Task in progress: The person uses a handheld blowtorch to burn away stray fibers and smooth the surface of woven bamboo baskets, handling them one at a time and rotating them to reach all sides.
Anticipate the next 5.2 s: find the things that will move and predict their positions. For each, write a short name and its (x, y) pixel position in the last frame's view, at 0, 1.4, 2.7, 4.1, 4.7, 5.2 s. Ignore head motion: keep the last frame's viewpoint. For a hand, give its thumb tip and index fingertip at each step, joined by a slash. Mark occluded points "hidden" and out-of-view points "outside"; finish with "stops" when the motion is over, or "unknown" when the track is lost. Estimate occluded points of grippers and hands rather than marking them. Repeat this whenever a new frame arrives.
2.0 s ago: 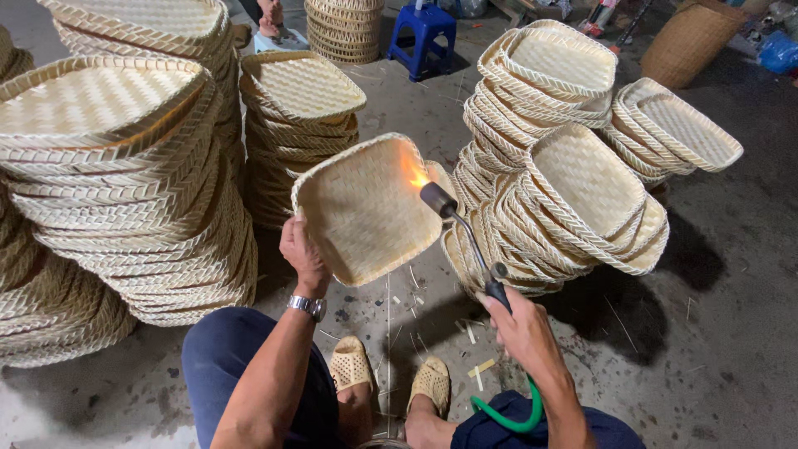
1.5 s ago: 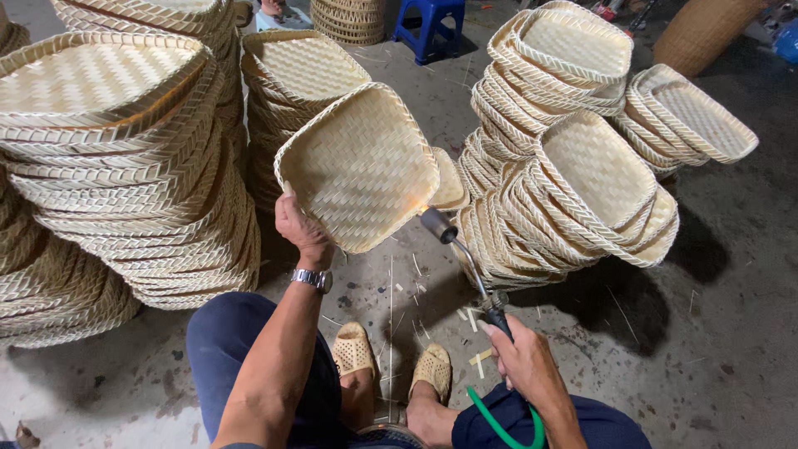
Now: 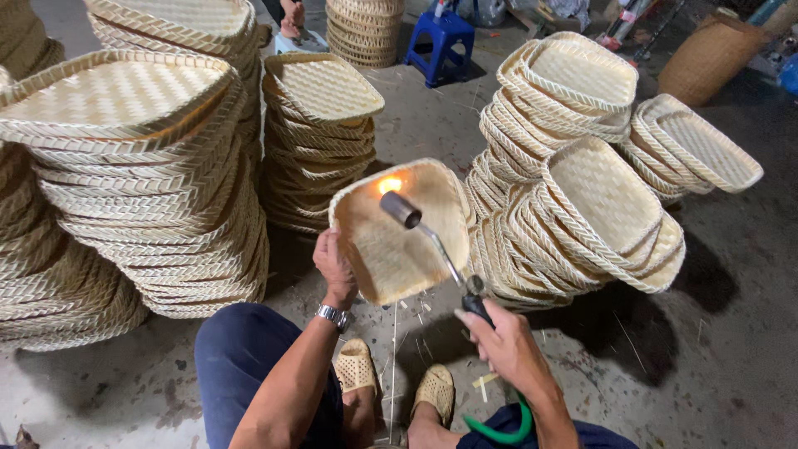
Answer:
handheld blowtorch with green hose: (451, 269) (492, 249) (471, 288) (523, 279) (524, 276) (512, 293)
square woven bamboo basket: (401, 232) (406, 282) (380, 273) (377, 230) (375, 216) (364, 191)
left hand: (334, 232)/(342, 232) (443, 277)/(439, 273) (377, 256)/(381, 262) (319, 213)/(327, 208) (303, 208)/(316, 205) (295, 196)/(309, 188)
right hand: (469, 315)/(471, 324) (461, 312)/(481, 317) (488, 334)/(489, 348) (545, 329)/(544, 348) (544, 327)/(540, 340) (540, 344)/(540, 360)

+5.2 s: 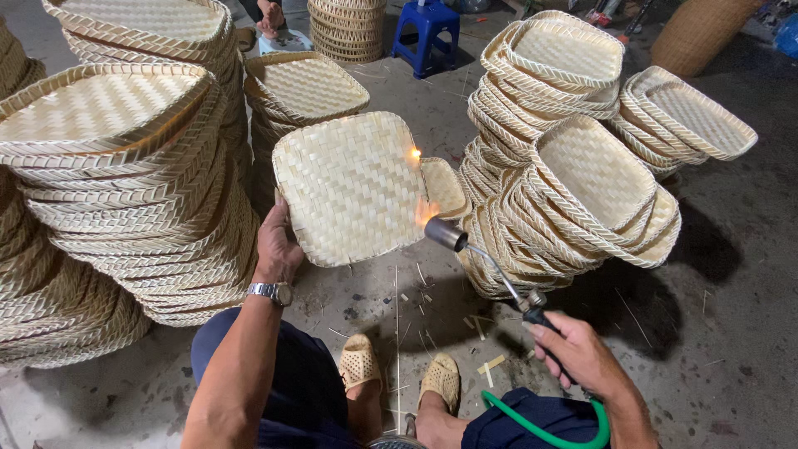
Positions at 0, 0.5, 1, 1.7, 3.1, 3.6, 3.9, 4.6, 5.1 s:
handheld blowtorch with green hose: (504, 279) (480, 257) (485, 281) (460, 297) (445, 308) (464, 299) (465, 258) (512, 263) (501, 265)
square woven bamboo basket: (350, 188) (376, 207) (340, 182) (342, 202) (333, 232) (351, 234) (378, 250) (379, 147) (315, 83)
left hand: (281, 198)/(295, 189) (312, 209)/(321, 206) (277, 205)/(288, 189) (287, 217)/(297, 202) (314, 225)/(324, 212) (315, 224)/(326, 210) (349, 237)/(362, 229) (401, 192)/(400, 184) (320, 127)/(318, 120)
right hand: (533, 329)/(535, 344) (498, 308)/(492, 311) (512, 333)/(510, 346) (487, 341)/(491, 360) (475, 346)/(485, 366) (488, 333)/(495, 350) (487, 294)/(489, 311) (528, 304)/(527, 321) (515, 305)/(512, 306)

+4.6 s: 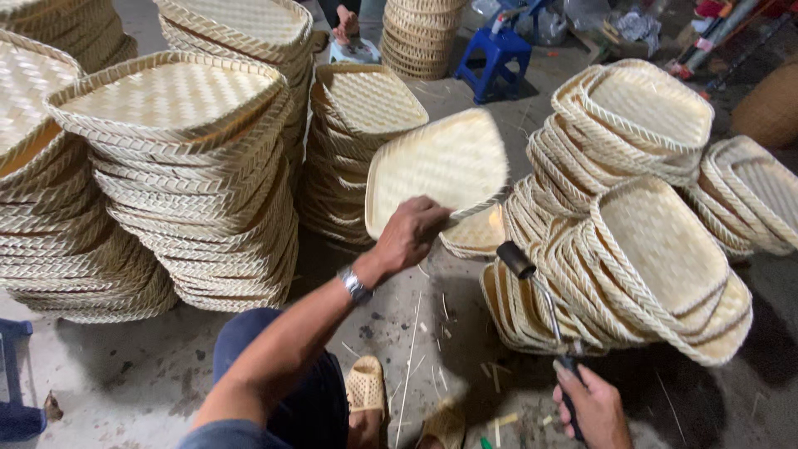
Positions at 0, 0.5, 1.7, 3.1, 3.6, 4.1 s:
handheld blowtorch with green hose: (552, 318) (535, 312) (542, 308) (527, 325) hidden hidden
square woven bamboo basket: (438, 172) (381, 92) (380, 103) stops
square woven bamboo basket: hidden hidden hidden (471, 213) (468, 211) (446, 238)
nested pair of woven bamboo baskets: (476, 231) (476, 231) (476, 231) (403, 282) (357, 317) (357, 317)
left hand: (450, 221)/(450, 213) (377, 135)/(377, 128) (442, 255)/(447, 238) (411, 290)/(393, 278) (467, 265)/(471, 243) (440, 280)/(438, 280)
right hand: (562, 368)/(557, 384) (542, 358)/(538, 358) (540, 369)/(542, 361) (533, 374)/(535, 367) unknown

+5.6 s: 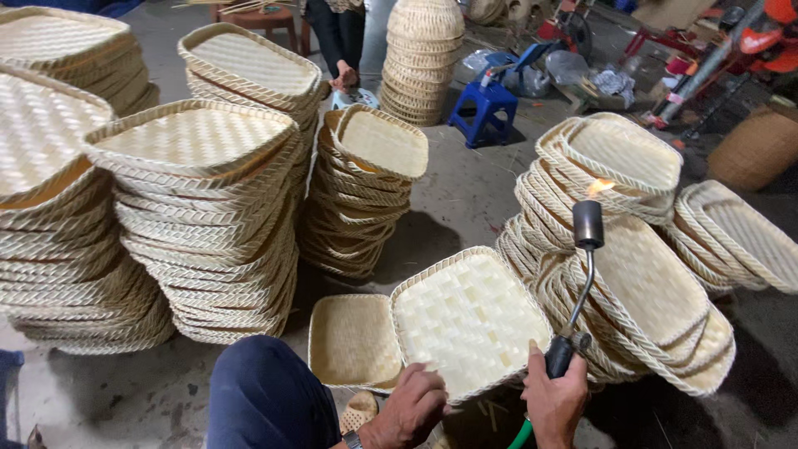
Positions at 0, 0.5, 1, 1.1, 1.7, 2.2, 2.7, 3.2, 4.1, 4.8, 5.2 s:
handheld blowtorch with green hose: (583, 293) (556, 293) (567, 288) (553, 288) (468, 304) (473, 307) (488, 308) (493, 307) (518, 315) (498, 306) (462, 309)
square woven bamboo basket: (470, 324) (448, 362) (439, 336) (428, 304) (414, 287) (405, 284) (407, 283) (409, 279) (406, 274) (413, 274) (421, 271)
left hand: (446, 407)/(441, 391) (363, 338)/(360, 321) (368, 325)/(380, 326) (364, 307)/(376, 307) (368, 291)/(376, 283) (365, 285)/(370, 275) (364, 284)/(372, 275) (362, 282)/(369, 270) (352, 277)/(361, 270) (354, 280)/(364, 274) (364, 283)/(372, 279)
right hand: (529, 344)/(544, 356) (525, 357)/(537, 361) (547, 346)/(546, 356) (544, 347)/(539, 359) (479, 366)/(476, 375) (490, 368)/(487, 377) (501, 367)/(498, 379) (507, 369)/(502, 379) (525, 372)/(522, 387) (508, 373)/(499, 377) (467, 373)/(465, 380)

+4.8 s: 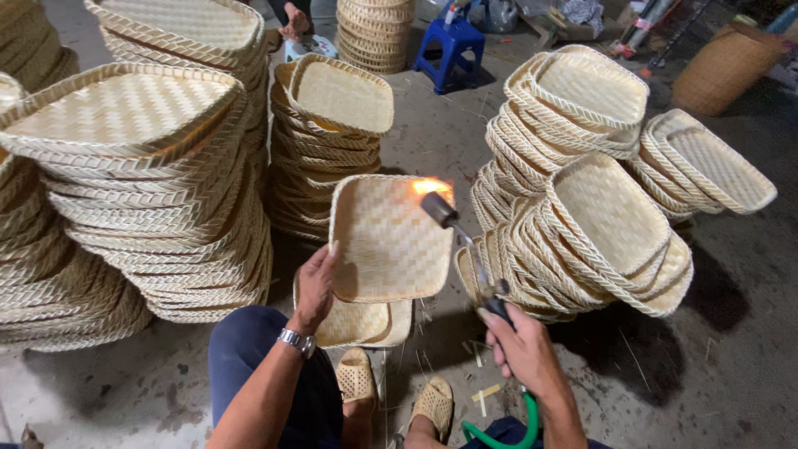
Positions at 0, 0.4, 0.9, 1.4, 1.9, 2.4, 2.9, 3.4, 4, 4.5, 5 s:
handheld blowtorch with green hose: (476, 258) (442, 265) (504, 264) (504, 264) (480, 297) (473, 280) (469, 248) (541, 225) (537, 220) (467, 277) (452, 271)
square woven bamboo basket: (391, 238) (400, 234) (388, 222) (387, 219) (370, 195) (379, 205) (395, 223) (427, 244) (439, 305) (401, 260) (398, 260)
left hand: (333, 252)/(343, 244) (343, 253)/(351, 248) (330, 243)/(340, 239) (331, 240)/(340, 233) (318, 228)/(329, 223) (327, 238)/(337, 233) (345, 254)/(350, 239) (369, 293)/(379, 277) (361, 289)/(379, 292) (342, 269)/(353, 270) (341, 267)/(350, 265)
right hand: (491, 319)/(484, 324) (453, 324)/(451, 331) (514, 315)/(514, 325) (517, 320)/(517, 327) (502, 352)/(505, 362) (481, 336)/(484, 350) (475, 308)/(473, 313) (498, 274)/(508, 282) (509, 277)/(520, 283) (478, 339)/(476, 345) (463, 331)/(461, 337)

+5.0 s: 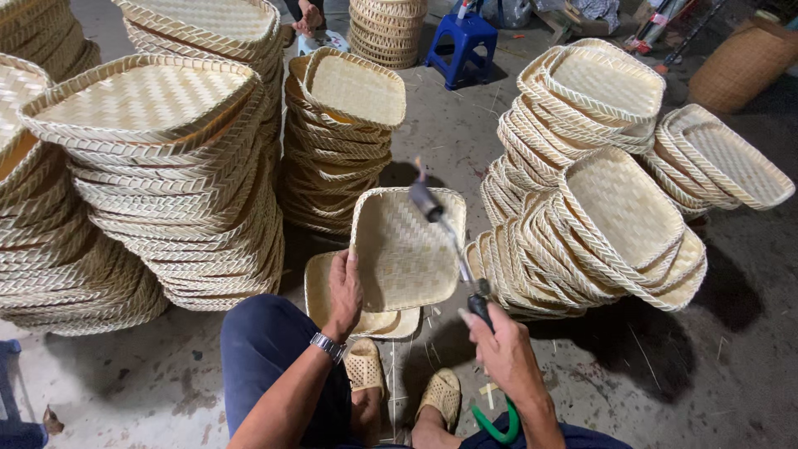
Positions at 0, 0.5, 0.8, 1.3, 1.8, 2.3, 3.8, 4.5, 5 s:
handheld blowtorch with green hose: (461, 259) (502, 265) (502, 269) (455, 284) (462, 297) (493, 276) (464, 256) (526, 208) (522, 213)
square woven bamboo basket: (407, 249) (405, 244) (399, 232) (405, 212) (378, 178) (376, 180) (415, 226) (440, 275) (465, 292)
left hand: (351, 255)/(359, 254) (348, 252)/(355, 251) (343, 245)/(349, 244) (351, 235)/(360, 234) (328, 219)/(338, 218) (321, 215)/(333, 217) (352, 224)/(362, 230) (423, 234)/(418, 226) (453, 252)/(450, 251)
right hand: (472, 318)/(470, 324) (509, 321)/(507, 324) (509, 330)/(508, 334) (472, 336)/(473, 343) (480, 347)/(482, 352) (507, 330)/(513, 341) (488, 307)/(490, 311) (511, 273)/(529, 268) (496, 272)/(516, 273)

